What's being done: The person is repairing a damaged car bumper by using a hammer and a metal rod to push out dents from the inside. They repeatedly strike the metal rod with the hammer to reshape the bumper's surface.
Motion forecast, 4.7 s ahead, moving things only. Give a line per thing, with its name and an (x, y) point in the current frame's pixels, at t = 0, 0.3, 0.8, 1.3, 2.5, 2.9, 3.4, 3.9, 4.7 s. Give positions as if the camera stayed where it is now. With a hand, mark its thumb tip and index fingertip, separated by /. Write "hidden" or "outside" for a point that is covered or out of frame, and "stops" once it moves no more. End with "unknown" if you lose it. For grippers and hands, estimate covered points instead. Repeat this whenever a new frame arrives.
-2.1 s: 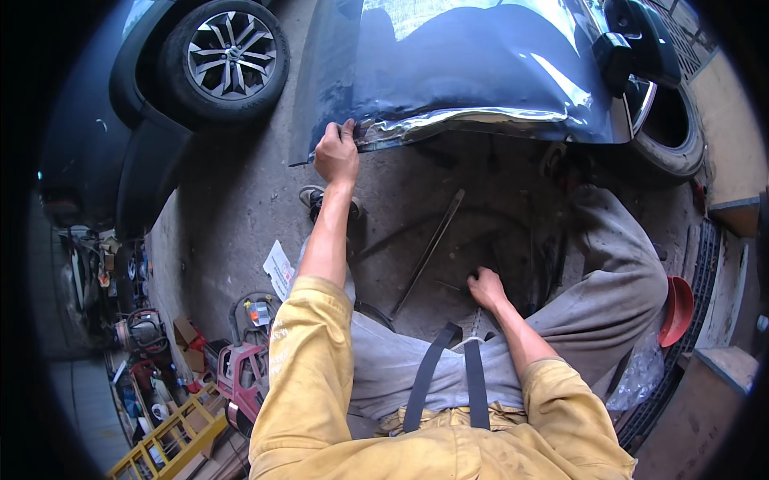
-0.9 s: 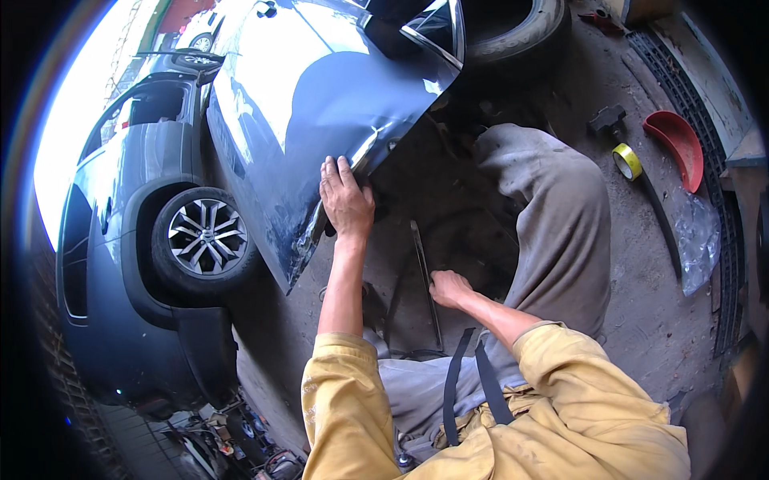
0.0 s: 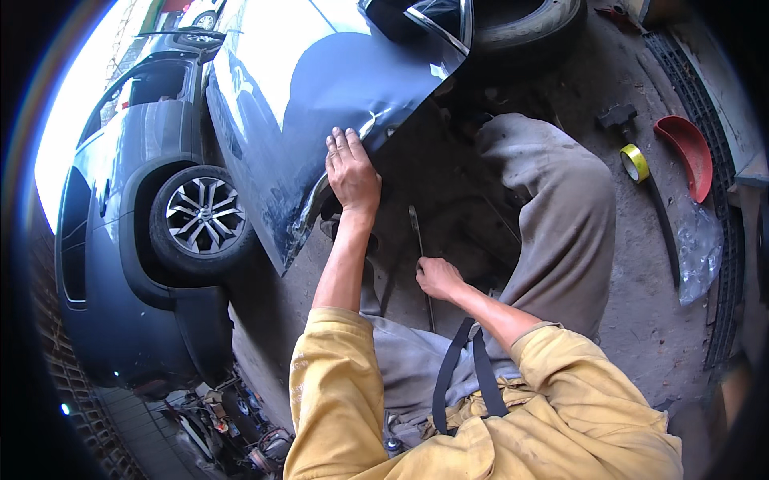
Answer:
body hammer with dark handle: hidden hidden hidden (484, 249) (460, 255) (473, 278) (474, 277) (454, 255) (482, 258)
left hand: (358, 159)/(348, 130) (357, 159)/(352, 134) (336, 221)/(333, 207) (337, 184)/(347, 174) (312, 205)/(322, 193) (313, 203)/(327, 188) (328, 196)/(331, 186) (325, 199)/(330, 190) (339, 201)/(335, 190)
right hand: (420, 271)/(423, 271) (454, 263)/(458, 262) (473, 290)/(479, 287) (503, 273)/(507, 257) (470, 263)/(480, 268) (482, 283)/(490, 289) (482, 285)/(491, 289) (468, 275)/(477, 265) (495, 275)/(502, 275)

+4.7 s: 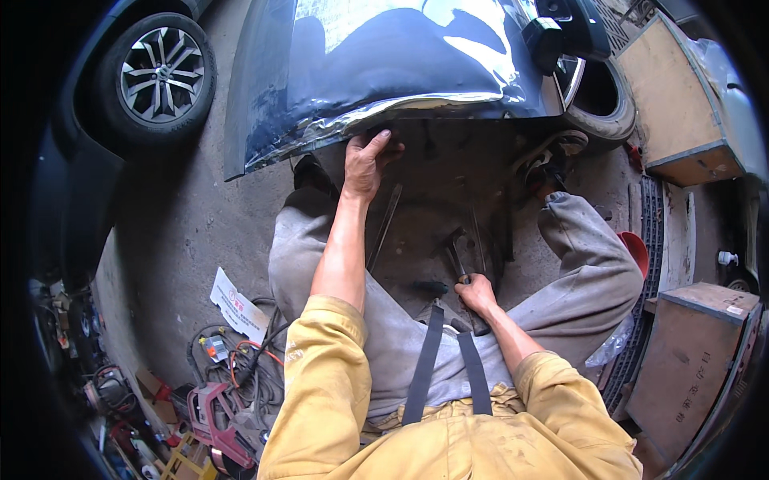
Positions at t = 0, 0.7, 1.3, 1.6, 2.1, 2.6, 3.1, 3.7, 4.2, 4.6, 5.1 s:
long screwdriver with blue handle: (481, 246) (481, 246) (481, 246) (481, 246) (481, 246) (481, 246) (481, 246) (486, 241) (448, 217) (395, 224) (361, 216)
left hand: (385, 134)/(385, 121) (370, 130)/(371, 120) (366, 126)/(373, 115) (367, 126)/(374, 116) (357, 123)/(370, 115) (308, 131)/(323, 127) (334, 123)/(348, 120) (319, 124)/(335, 121) (332, 149)/(327, 105) (326, 126)/(330, 94) (308, 99)/(306, 91)
right hand: (459, 287)/(462, 290) (455, 285)/(459, 288) (454, 285)/(459, 287) (455, 285)/(459, 287) (447, 271)/(450, 273) (414, 267)/(415, 263) (378, 266)/(379, 267) (470, 224)/(475, 217) (400, 189)/(402, 185) (374, 195)/(369, 187) (365, 172)/(361, 166)

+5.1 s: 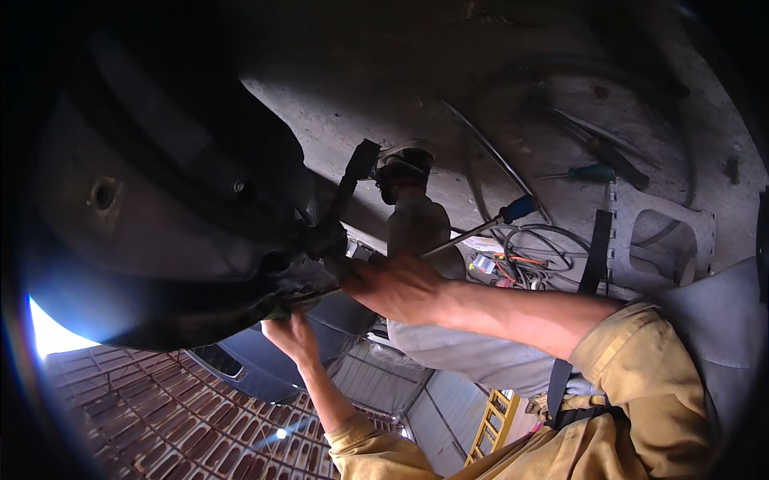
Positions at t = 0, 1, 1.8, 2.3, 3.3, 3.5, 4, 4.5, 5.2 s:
long screwdriver with blue handle: (421, 256) (408, 321) (419, 312) (425, 314) (427, 316) (422, 319) (433, 325) (428, 336) (427, 340)
left hand: (292, 301)/(285, 295) (298, 299)/(285, 293) (323, 281)/(290, 271) (323, 275)/(290, 268) (323, 271)/(289, 270) (323, 269)/(281, 271) (400, 274)/(377, 267) (474, 292)/(513, 287) (470, 299)/(506, 302)
right hand: (363, 291)/(358, 281) (345, 325)/(346, 315) (355, 304)/(363, 296) (355, 304)/(364, 296) (354, 303)/(366, 300) (355, 303)/(366, 302) (367, 263)/(380, 254) (361, 245)/(375, 237) (365, 245)/(376, 239)

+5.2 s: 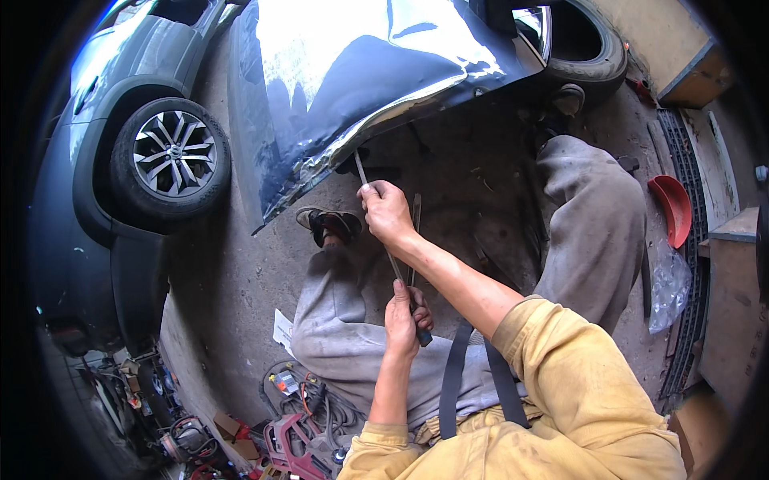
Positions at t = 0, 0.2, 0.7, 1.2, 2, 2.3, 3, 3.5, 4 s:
long screwdriver with blue handle: (389, 250) (390, 249) (390, 245) (421, 254) (490, 253) (492, 255) (502, 259) (494, 259) (501, 201)
left hand: (396, 280)/(417, 303) (396, 279)/(418, 302) (399, 279)/(422, 299) (427, 281)/(448, 293) (365, 168)/(356, 156) (375, 169)/(344, 154) (380, 167)/(359, 155) (374, 170)/(350, 156) (370, 173)/(347, 156)
right hand: (364, 187)/(360, 198) (365, 186)/(360, 196) (368, 189)/(364, 199) (399, 208)/(399, 215) (500, 215)/(491, 221) (500, 219)/(491, 226) (506, 226)/(499, 232) (501, 227)/(494, 232) (507, 169)/(496, 176)

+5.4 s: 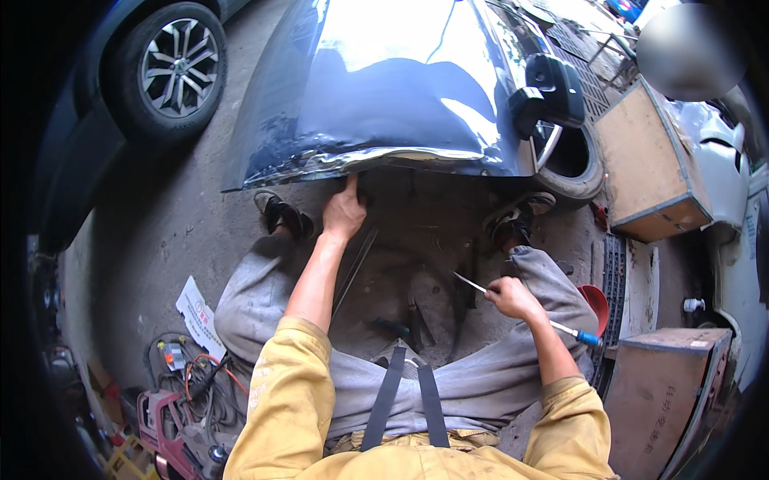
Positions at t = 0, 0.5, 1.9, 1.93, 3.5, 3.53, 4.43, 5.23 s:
long screwdriver with blue handle: (529, 310) (514, 328) (495, 335) (494, 335) (491, 400) (492, 397) (479, 360) (510, 295)
left hand: (358, 198)/(351, 167) (315, 188)/(306, 162) (296, 171)/(305, 168) (295, 171)/(304, 168) (256, 154)/(263, 152) (255, 154)/(262, 152) (267, 164)/(270, 160) (285, 166)/(298, 161)
right hand: (486, 293)/(489, 294) (477, 317)/(480, 317) (464, 330)/(462, 330) (464, 330)/(462, 330) (476, 394)/(467, 384) (478, 392)/(469, 382) (487, 364)/(474, 358) (500, 298)/(500, 278)

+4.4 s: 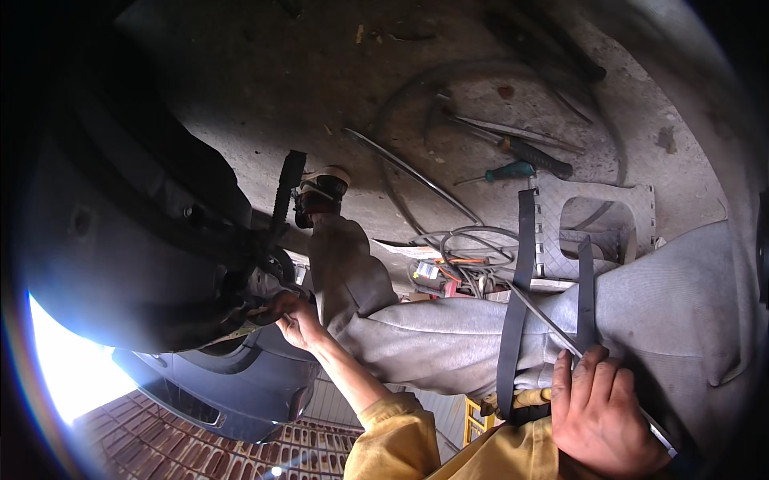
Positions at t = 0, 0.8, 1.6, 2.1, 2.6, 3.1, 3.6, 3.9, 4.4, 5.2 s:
long screwdriver with blue handle: (583, 358) (527, 416) (567, 316) (592, 261) (595, 255) (593, 254) (594, 256) (592, 255) (591, 224) (603, 238)
left hand: (268, 312)/(264, 308) (263, 280)/(255, 264) (258, 274)/(247, 261) (216, 267)/(209, 244) (207, 267)/(201, 240) (204, 264)/(202, 239) (211, 265)/(209, 240) (209, 262)/(209, 239) (202, 258)/(204, 234) (232, 257)/(229, 244)
right hand: (581, 385)/(578, 350) (510, 401)/(460, 399) (507, 304)/(502, 278) (545, 250)/(550, 235) (550, 246)/(553, 234) (551, 246)/(555, 234) (551, 248)/(552, 235) (550, 249)/(551, 236) (550, 231)/(551, 215) (562, 233)/(562, 219)

